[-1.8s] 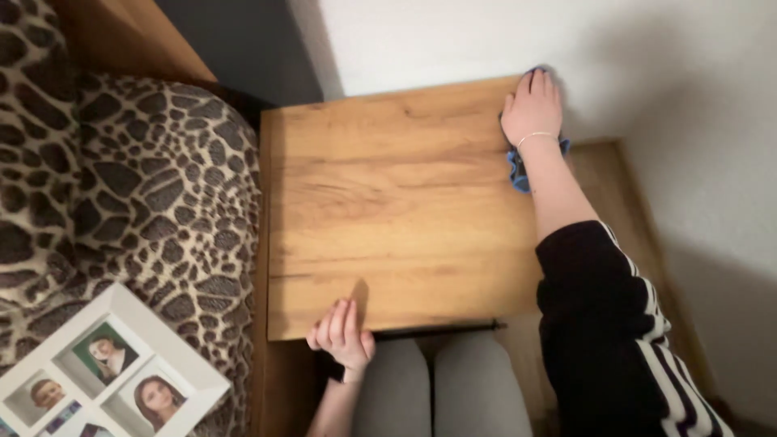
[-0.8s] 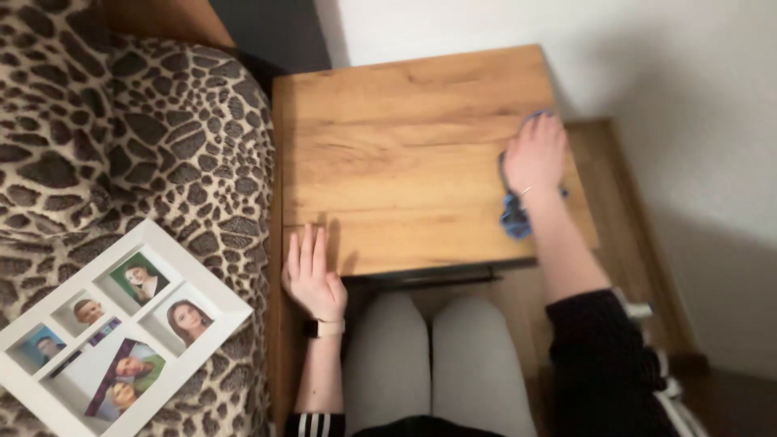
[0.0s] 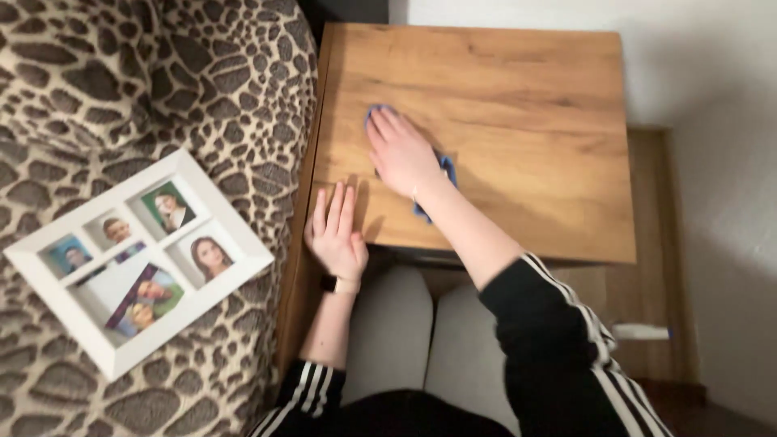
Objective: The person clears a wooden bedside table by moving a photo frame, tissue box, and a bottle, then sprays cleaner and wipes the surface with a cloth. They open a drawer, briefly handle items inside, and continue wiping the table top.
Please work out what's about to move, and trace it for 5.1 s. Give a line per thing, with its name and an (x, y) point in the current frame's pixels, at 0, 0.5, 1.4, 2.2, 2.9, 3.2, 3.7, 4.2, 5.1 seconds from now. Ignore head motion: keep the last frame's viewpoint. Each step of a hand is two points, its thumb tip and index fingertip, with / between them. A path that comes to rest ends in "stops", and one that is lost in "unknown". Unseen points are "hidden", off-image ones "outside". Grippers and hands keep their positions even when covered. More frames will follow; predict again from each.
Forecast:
grey cleaning cloth with blue edging: (415, 168) (587, 180) (586, 241) (450, 112) (565, 204) (598, 113) (462, 130) (559, 226) (433, 195)
left hand: (359, 235)/(352, 186) (361, 234)/(356, 186) (357, 243)/(335, 193) (358, 236)/(342, 189) stops
right hand: (372, 151)/(371, 118) (585, 133)/(611, 117) (583, 204)/(612, 186) (409, 96)/(411, 83) (554, 158)/(575, 136) (591, 67)/(612, 46) (415, 115)/(421, 90) (553, 187)/(572, 165) (394, 179)/(389, 148)

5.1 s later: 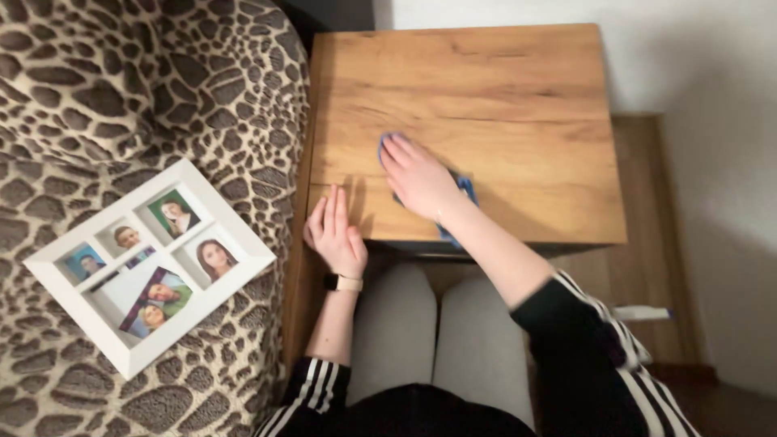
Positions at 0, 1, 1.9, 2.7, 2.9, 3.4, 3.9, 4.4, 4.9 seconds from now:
grey cleaning cloth with blue edging: (430, 191) (513, 86) (366, 101) (458, 106) (526, 124) (503, 106) outside (383, 14) outside
right hand: (391, 178)/(384, 148) (479, 50)/(491, 25) (335, 73)/(335, 45) (445, 76)/(453, 45) (519, 87)/(536, 64) (512, 58)/(518, 22) outside (333, 45)/(326, 44) outside

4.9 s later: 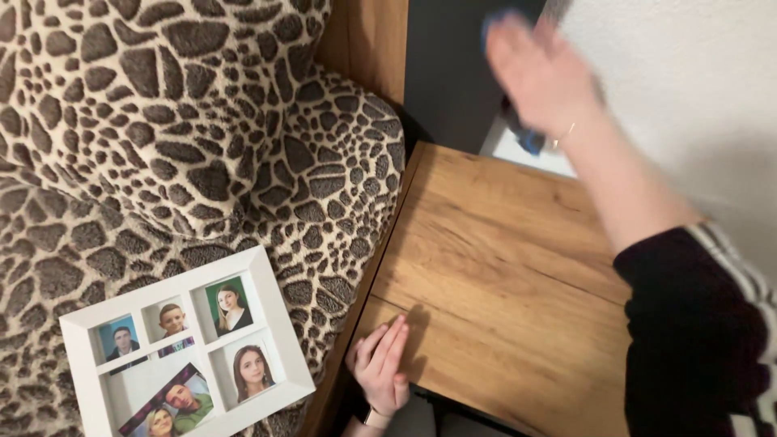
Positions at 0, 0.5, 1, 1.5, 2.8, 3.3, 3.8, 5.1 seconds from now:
grey cleaning cloth with blue edging: (516, 91) (454, 104) (481, 150) (557, 220) outside outside outside outside
left hand: (401, 380)/(406, 328) (403, 380)/(407, 331) (404, 379)/(410, 331) (398, 375)/(406, 324) (496, 435)/(501, 418) outside outside outside
right hand: (521, 68)/(496, 33) (405, 101)/(389, 83) (443, 161)/(422, 151) (511, 216)/(507, 187) outside outside outside outside

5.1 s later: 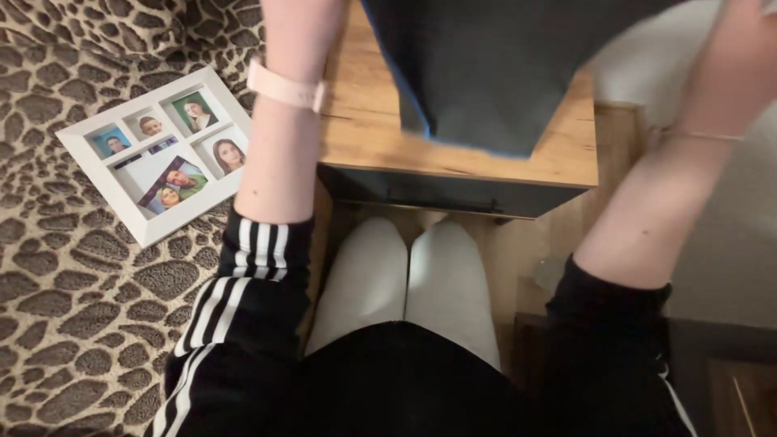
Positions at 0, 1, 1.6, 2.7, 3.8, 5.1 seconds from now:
grey cleaning cloth with blue edging: (486, 61) (453, 116) (453, 143) (500, 89) (473, 144) (491, 147)
left hand: (357, 48)/(356, 42) (388, 137)/(381, 111) (371, 170)/(367, 164) (443, 103)/(457, 88) (363, 150)/(369, 131) (365, 146)/(355, 121)
right hand: outside/(709, 11) (497, 145)/(507, 122) (524, 194)/(526, 190) (550, 114)/(546, 102) (483, 96)/(482, 90) (448, 153)/(473, 113)

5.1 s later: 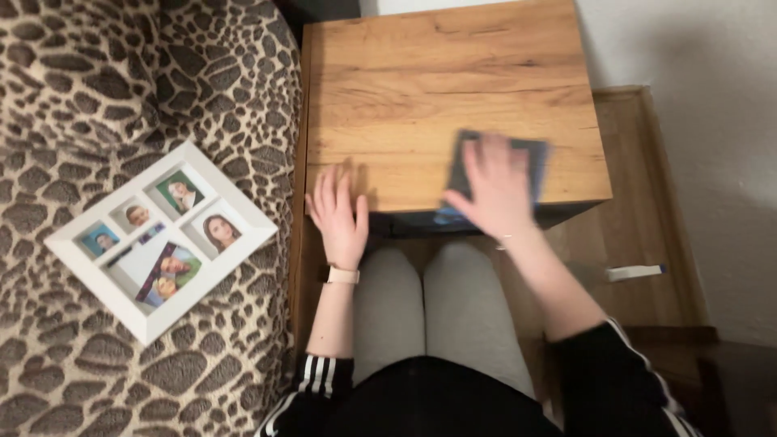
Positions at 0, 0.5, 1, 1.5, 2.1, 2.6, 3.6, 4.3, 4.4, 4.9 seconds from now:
grey cleaning cloth with blue edging: (495, 177) (408, 133) (574, 104) (390, 176) (554, 59) (441, 75) (397, 83) (546, 69) (520, 48) (337, 48)
right hand: (451, 188)/(470, 144) (368, 147)/(375, 106) (537, 86)/(568, 63) (360, 192)/(355, 155) (534, 44)/(568, 18) (403, 81)/(421, 44) (360, 88)/(376, 54) (520, 53)/(550, 26) (482, 40)/(506, 11) (306, 58)/(296, 27)

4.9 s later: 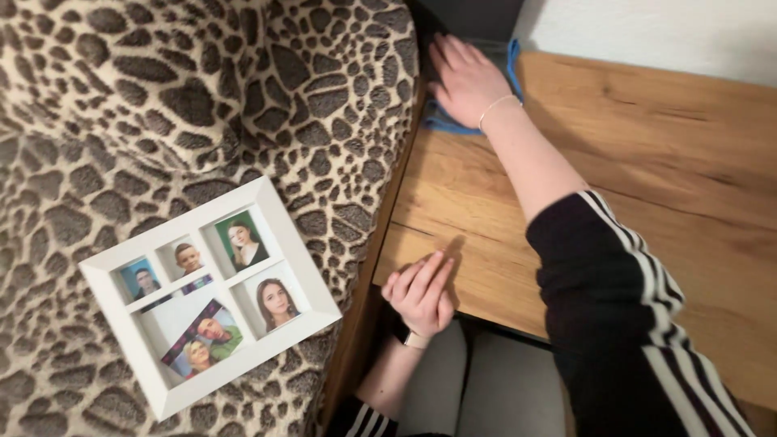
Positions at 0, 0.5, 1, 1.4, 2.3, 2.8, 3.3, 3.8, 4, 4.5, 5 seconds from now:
grey cleaning cloth with blue edging: (474, 85) (459, 211) (470, 108) (521, 94) (704, 315) (604, 340) (620, 158) (636, 314) (728, 267) (750, 126) (708, 371)
left hand: (441, 291)/(451, 260) (445, 296)/(453, 269) (459, 313)/(454, 278) (458, 315)/(452, 281) (460, 313)/(455, 276) (419, 298)/(417, 260) (440, 303)/(440, 269) (428, 295)/(424, 260) (432, 301)/(426, 262) (438, 301)/(422, 258) (430, 296)/(424, 262)
right hand: (431, 87)/(432, 47) (416, 231)/(404, 192) (434, 104)/(438, 67) (484, 93)/(489, 54) (638, 266)/(700, 244) (541, 313)/(558, 278) (578, 136)/(617, 105) (588, 280)/(627, 249) (689, 225)/(738, 203) (754, 101)/outside (697, 333)/(759, 319)

